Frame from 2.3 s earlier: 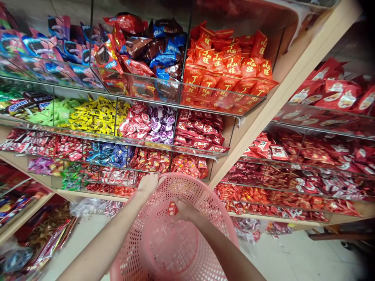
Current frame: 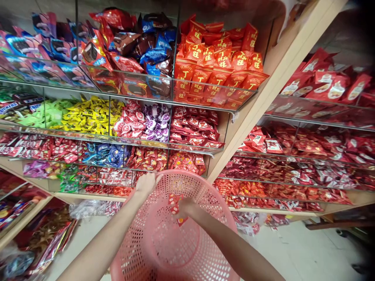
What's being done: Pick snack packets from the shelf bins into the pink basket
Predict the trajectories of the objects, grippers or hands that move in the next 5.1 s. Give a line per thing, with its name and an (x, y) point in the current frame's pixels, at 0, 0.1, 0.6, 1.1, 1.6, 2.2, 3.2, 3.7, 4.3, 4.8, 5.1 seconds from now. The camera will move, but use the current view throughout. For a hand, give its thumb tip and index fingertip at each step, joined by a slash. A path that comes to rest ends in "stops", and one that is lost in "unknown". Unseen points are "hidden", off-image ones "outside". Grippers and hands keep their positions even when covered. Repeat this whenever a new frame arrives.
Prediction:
small red snack packet: hidden hidden hidden hidden hidden (188, 163) (174, 184) (176, 186) (172, 187) (169, 188) (176, 186)
right hand: (175, 216)/(180, 208) (176, 224)/(180, 212) (181, 206)/(177, 195) (175, 176)/(178, 175) (188, 168)/(191, 158) (186, 165)/(191, 158) (176, 178)/(175, 174) (176, 182)/(178, 177) (176, 183)/(178, 182) (176, 184)/(178, 184) (181, 185)/(184, 182)

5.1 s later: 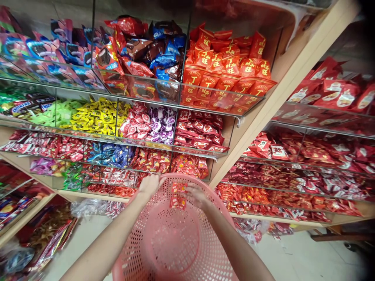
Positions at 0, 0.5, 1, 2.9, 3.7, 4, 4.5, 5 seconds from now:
small red snack packet: (178, 203) (175, 209) (177, 216) stops
small red snack packet: (179, 189) (176, 201) (177, 203) stops
right hand: (184, 188)/(187, 185) (183, 206)/(183, 201) (180, 217)/(184, 213) (178, 169)/(174, 165) (183, 169)/(183, 171) (186, 202)/(189, 199) (186, 215)/(184, 212) (194, 190)/(195, 195)

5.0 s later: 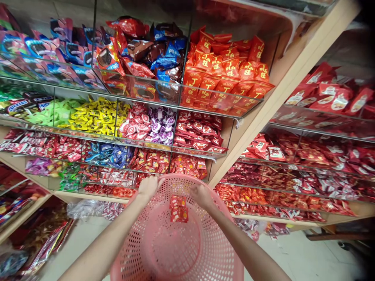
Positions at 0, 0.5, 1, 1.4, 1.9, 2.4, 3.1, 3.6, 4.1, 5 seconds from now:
small red snack packet: hidden hidden (206, 172) (208, 170) (199, 171) (184, 175) (180, 196) stops
small red snack packet: hidden hidden hidden hidden hidden hidden hidden hidden (196, 166) (185, 182)
right hand: (193, 191)/(194, 195) (204, 174)/(204, 177) (209, 173)/(207, 177) (212, 173)/(209, 179) (204, 171)/(203, 174) (193, 181)/(191, 177) (185, 194)/(188, 193) (188, 192)/(190, 194) (196, 168)/(199, 167) (194, 178)/(194, 179)

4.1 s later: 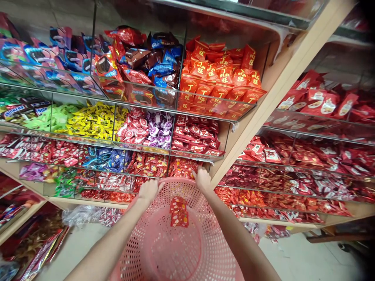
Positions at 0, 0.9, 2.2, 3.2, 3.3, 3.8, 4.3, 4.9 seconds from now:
small red snack packet: (194, 169) (183, 185) (163, 207) (160, 212) (160, 212) (160, 212) (159, 218) (161, 218)
right hand: (194, 171)/(197, 170) (193, 181)/(193, 183) (164, 216)/(158, 201) (176, 205)/(175, 195) (176, 206)/(175, 196) (171, 199)/(170, 195) (160, 228)/(160, 224) (160, 224)/(162, 211)

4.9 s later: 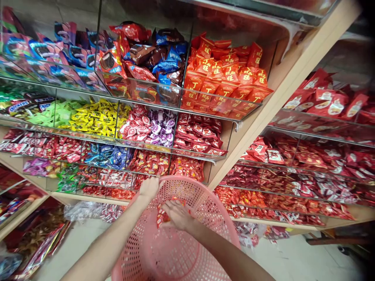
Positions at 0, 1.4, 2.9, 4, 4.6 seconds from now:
small red snack packet: hidden hidden (172, 182) (170, 201) (167, 205)
left hand: (164, 180)/(158, 179) (161, 181)/(158, 179) (166, 178)/(168, 180) (172, 179)/(171, 177) (172, 179)/(172, 176)

